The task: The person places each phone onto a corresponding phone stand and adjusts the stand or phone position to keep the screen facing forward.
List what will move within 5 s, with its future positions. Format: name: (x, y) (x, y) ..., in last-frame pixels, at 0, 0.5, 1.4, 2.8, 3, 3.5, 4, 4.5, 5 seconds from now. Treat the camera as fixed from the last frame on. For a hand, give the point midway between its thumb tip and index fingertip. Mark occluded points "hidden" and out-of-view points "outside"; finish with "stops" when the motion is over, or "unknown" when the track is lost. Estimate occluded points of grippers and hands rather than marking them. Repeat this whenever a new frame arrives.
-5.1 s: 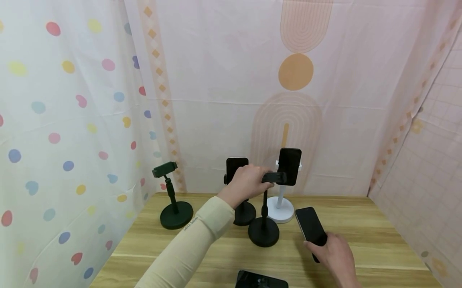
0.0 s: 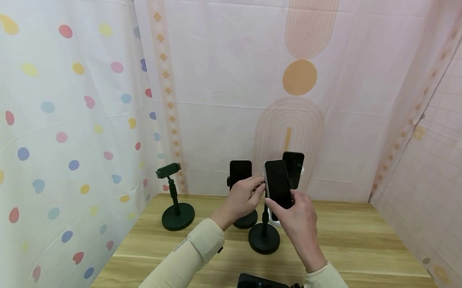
large black phone with silver edge: (279, 186) (279, 186) (279, 186) (276, 188) (275, 189) (271, 189) stops
right hand: (265, 195) (265, 196) (268, 194) (274, 185) (273, 185) (270, 187) (269, 186) (269, 181) (269, 180)

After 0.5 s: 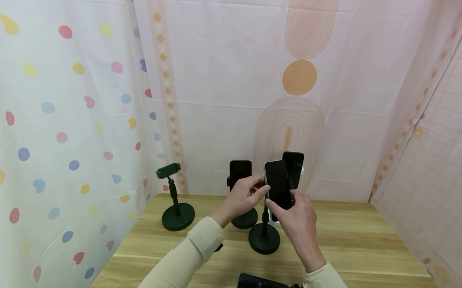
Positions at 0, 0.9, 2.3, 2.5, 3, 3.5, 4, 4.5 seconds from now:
large black phone with silver edge: (279, 186) (279, 186) (276, 188) (275, 189) (271, 189) stops
left hand: (258, 188) (257, 188) (258, 183) (257, 182) (254, 180) (251, 180) (252, 184) (250, 186)
right hand: (265, 196) (268, 194) (274, 185) (273, 185) (270, 187) (269, 186) (269, 181) (268, 180)

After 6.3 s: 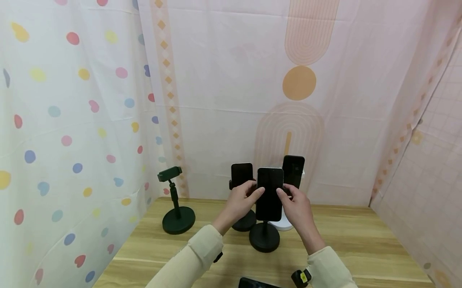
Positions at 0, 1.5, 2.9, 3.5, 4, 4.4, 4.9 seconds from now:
left hand: (253, 188) (250, 204) (237, 234) (216, 244) (204, 240) (195, 235) (184, 228)
right hand: (268, 186) (268, 199) (280, 240) (290, 260) stops

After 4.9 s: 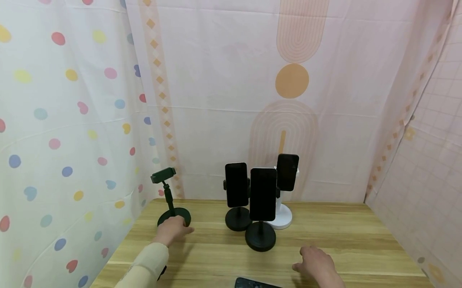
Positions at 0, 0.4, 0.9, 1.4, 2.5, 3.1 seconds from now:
dark green phone stand: (170, 202) (170, 202) (170, 202) (170, 202) (172, 203) (178, 205)
left hand: (179, 229) (171, 222) (165, 213) (162, 200) (159, 193) (168, 199)

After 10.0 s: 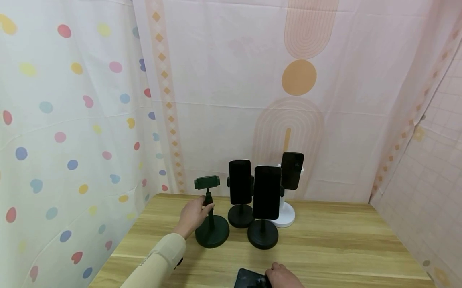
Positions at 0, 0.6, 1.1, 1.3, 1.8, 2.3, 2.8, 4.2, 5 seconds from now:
small black phone: hidden hidden (252, 276) (250, 272) (247, 260) (242, 247) (239, 243) (230, 229) (219, 215)
left hand: (202, 204) (202, 204) (202, 203) (202, 204) (202, 209) (202, 209) (198, 208) (193, 183) (191, 187)

